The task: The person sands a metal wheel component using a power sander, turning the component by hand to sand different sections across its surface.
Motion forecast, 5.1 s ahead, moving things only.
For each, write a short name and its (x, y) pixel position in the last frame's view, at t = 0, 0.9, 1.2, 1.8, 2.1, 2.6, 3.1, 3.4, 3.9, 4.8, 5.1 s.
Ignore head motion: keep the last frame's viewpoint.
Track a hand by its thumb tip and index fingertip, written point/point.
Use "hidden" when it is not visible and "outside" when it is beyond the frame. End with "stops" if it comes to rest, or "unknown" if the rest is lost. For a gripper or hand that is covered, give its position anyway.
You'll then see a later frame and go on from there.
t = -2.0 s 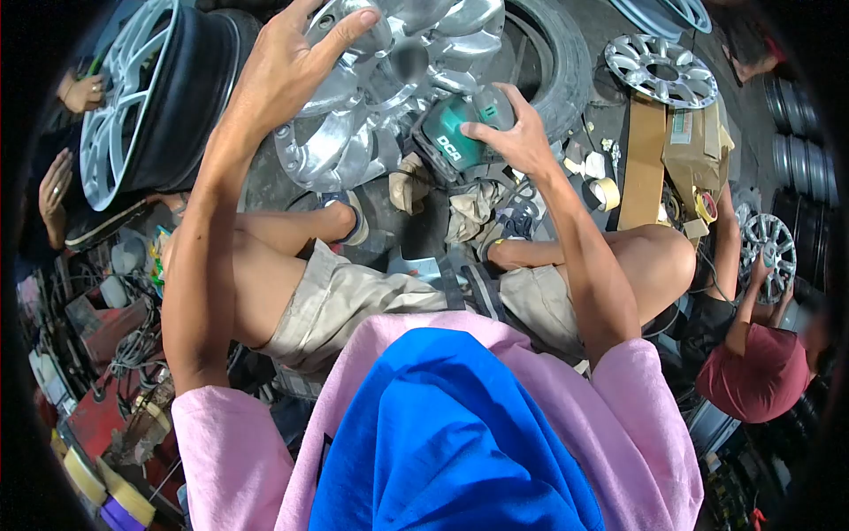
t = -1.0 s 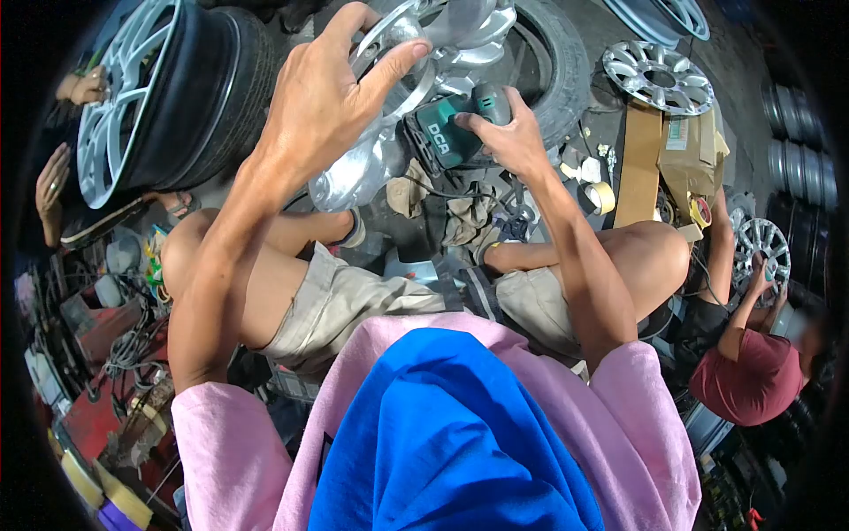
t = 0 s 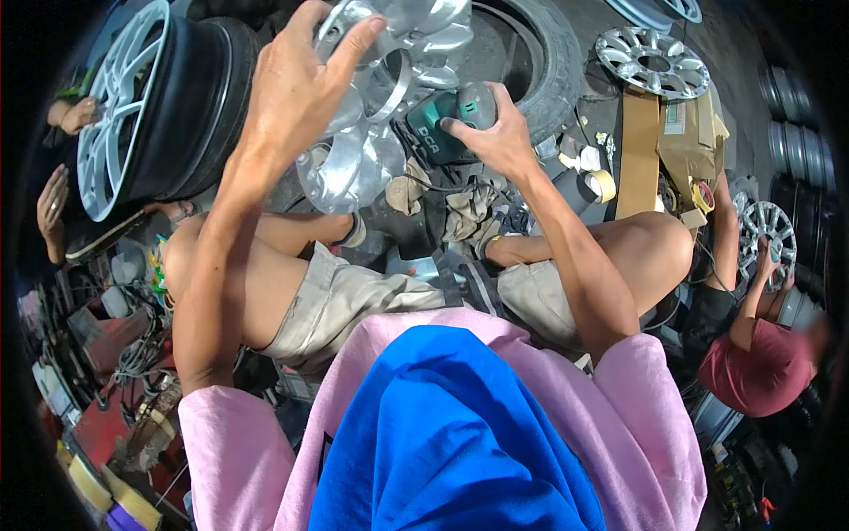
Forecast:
silver spoked wheel center disc: (385, 90) (354, 85) (359, 83) (355, 79) (351, 80) (366, 81) (370, 83) (378, 79) (374, 83) stops
green and gray power sander: (446, 122) (445, 105) (426, 96) (444, 106) (468, 127) (429, 121) (433, 142) (427, 128) (427, 135) (414, 124) (427, 145)
left hand: (384, 27)/(348, 33) outside/(294, 12) outside/(291, 8) outside/(290, 12) outside/(285, 19) outside/(312, 8) (350, 1)/(321, 12) (360, 2)/(327, 8) (363, 7)/(327, 9) (360, 3)/(325, 13) (337, 10)/(315, 14)
right hand: (449, 124)/(480, 91) (444, 112)/(475, 73) (429, 113)/(454, 68) (444, 117)/(471, 76) (466, 135)/(493, 97) (427, 130)/(457, 85) (434, 151)/(465, 107) (424, 140)/(453, 94) (424, 149)/(452, 100) (418, 146)/(440, 94) (424, 164)/(451, 117)

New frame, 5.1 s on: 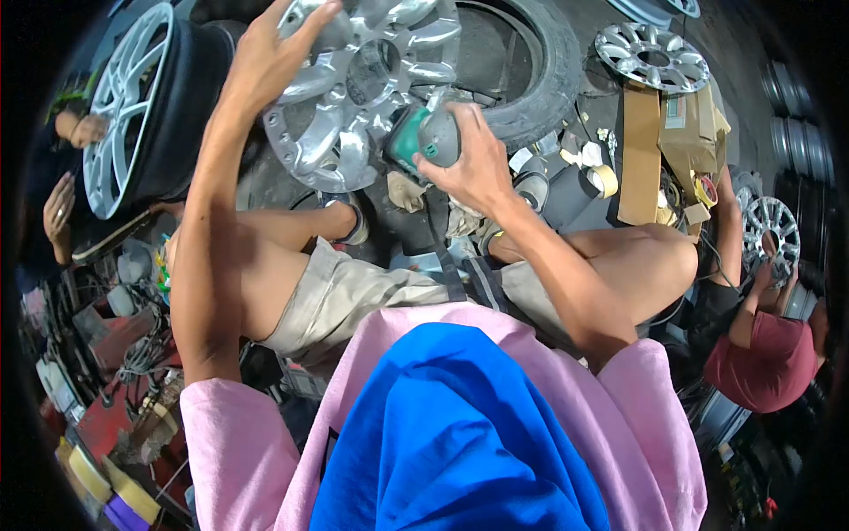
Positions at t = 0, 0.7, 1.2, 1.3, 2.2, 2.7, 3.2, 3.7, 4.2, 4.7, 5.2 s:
green and gray power sander: (424, 139) (416, 161) (417, 168) (414, 158) (423, 154) (431, 158) (438, 140) (436, 139) (432, 150) (419, 144) (423, 138)
left hand: (333, 10)/(313, 15) (329, 18)/(302, 26) (331, 18)/(308, 22) (339, 18)/(317, 21) (337, 19)/(309, 29) outside/(316, 8) outside outside outside outside outside
right hand: (423, 158)/(448, 111) (420, 168)/(448, 134) (421, 170)/(447, 137) (417, 162)/(447, 128) (428, 151)/(448, 123) (425, 172)/(459, 133) (433, 156)/(475, 124) (432, 155)/(474, 121) (426, 165)/(467, 128) (418, 164)/(448, 116) (416, 157)/(450, 108)

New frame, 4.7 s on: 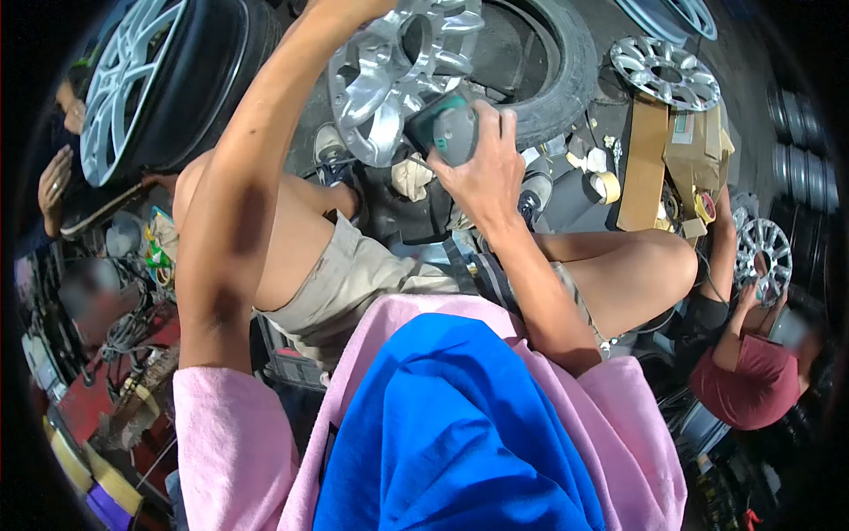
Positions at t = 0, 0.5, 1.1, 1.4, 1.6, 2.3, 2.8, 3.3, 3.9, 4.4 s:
silver spoked wheel center disc: (406, 53) (408, 56) (415, 57) (404, 48) (383, 50) (392, 78) (404, 69) stops
green and gray power sander: (443, 129) (448, 123) (454, 110) (446, 140) (448, 158) (522, 140) (487, 113) (469, 90) (469, 94) (469, 98)
left hand: outside outside outside outside outside (311, 76)/(318, 105) (340, 37)/(312, 66) (343, 31)/(316, 57) stops
right hand: (440, 149)/(476, 104) (439, 142)/(479, 98) (449, 126)/(491, 83) (441, 155)/(482, 121) (443, 173)/(479, 140) (520, 155)/(551, 124) (485, 126)/(511, 93) (464, 94)/(488, 57) unknown

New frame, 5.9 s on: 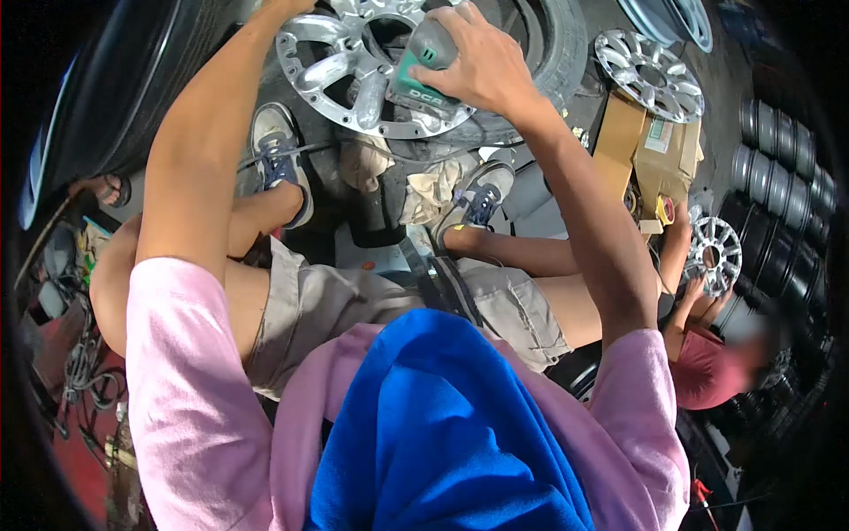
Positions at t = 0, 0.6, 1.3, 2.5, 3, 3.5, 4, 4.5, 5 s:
silver spoked wheel center disc: (385, 45) (401, 65) stops
green and gray power sander: (427, 66) (529, 157) (511, 124) (445, 73) (429, 71) (430, 67) (439, 94) (459, 114) (453, 102)
left hand: (329, 1)/outside (452, 131)/(420, 70) (412, 145)/(418, 64) (427, 90)/(482, 34) (422, 77)/(471, 16) (416, 90)/(466, 21) (467, 110)/(484, 45) (484, 146)/(473, 50) (472, 134)/(482, 53)
right hand: (422, 71)/(440, 17) (525, 160)/(561, 121) (528, 117)/(562, 111) (431, 55)/(482, 40) (421, 59)/(476, 32) (421, 55)/(473, 26) (422, 68)/(478, 50) (496, 99)/(472, 94) (483, 119)/(484, 86)

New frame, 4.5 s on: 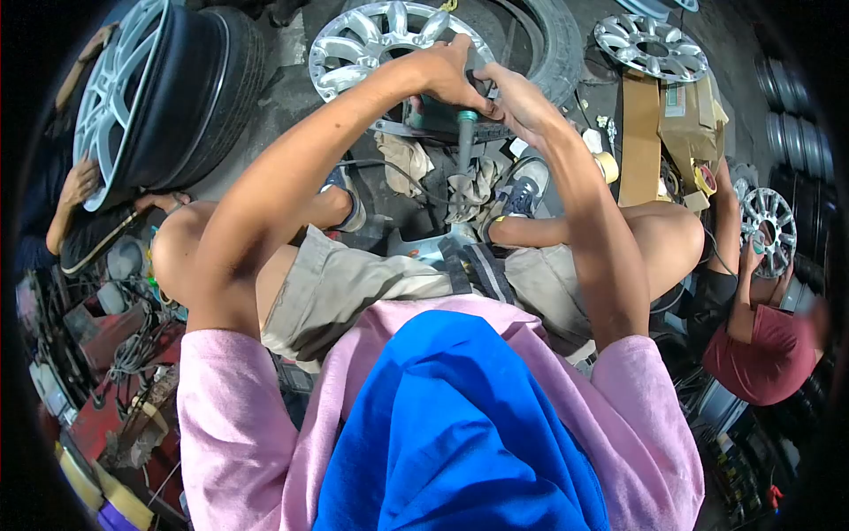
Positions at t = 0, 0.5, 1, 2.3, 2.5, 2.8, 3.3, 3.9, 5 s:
green and gray power sander: (459, 93) (452, 85) (438, 64) (456, 76) (436, 68) (436, 78) (441, 80) (453, 68) (477, 130)
left hand: (484, 112)/(460, 44) (470, 103)/(464, 42) (454, 75)/(432, 18) (473, 94)/(460, 15) (456, 90)/(445, 17) (454, 94)/(438, 31) (459, 98)/(450, 32) (470, 86)/(465, 14) (538, 146)/(535, 129)
right hand: (480, 70)/(467, 76) (479, 92)/(479, 71) (434, 101)/(450, 46) (451, 88)/(461, 27) (438, 82)/(443, 23) (435, 89)/(435, 27) (447, 87)/(459, 37) (461, 78)/(474, 28) (474, 141)/(503, 118)

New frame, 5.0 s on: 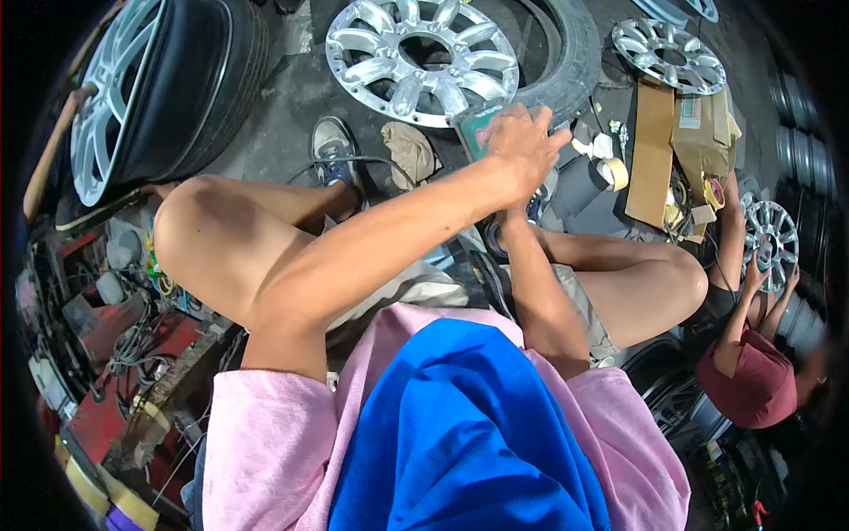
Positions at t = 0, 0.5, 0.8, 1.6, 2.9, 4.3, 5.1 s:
green and gray power sander: (491, 134) (490, 119) (492, 136) (496, 112) (480, 90) (465, 87) (504, 113)
left hand: (553, 156)/(551, 138) (558, 148)/(547, 126) (559, 157)/(547, 137) (543, 143)/(553, 121) (533, 109)/(541, 73) (463, 111)/(480, 44) (543, 137)/(552, 105)
right hand: (487, 144)/(517, 122) (484, 142)/(514, 120) (483, 144)/(512, 121) (484, 138)/(510, 115) (482, 102)/(499, 78) (463, 97)/(477, 59) (498, 131)/(530, 105)

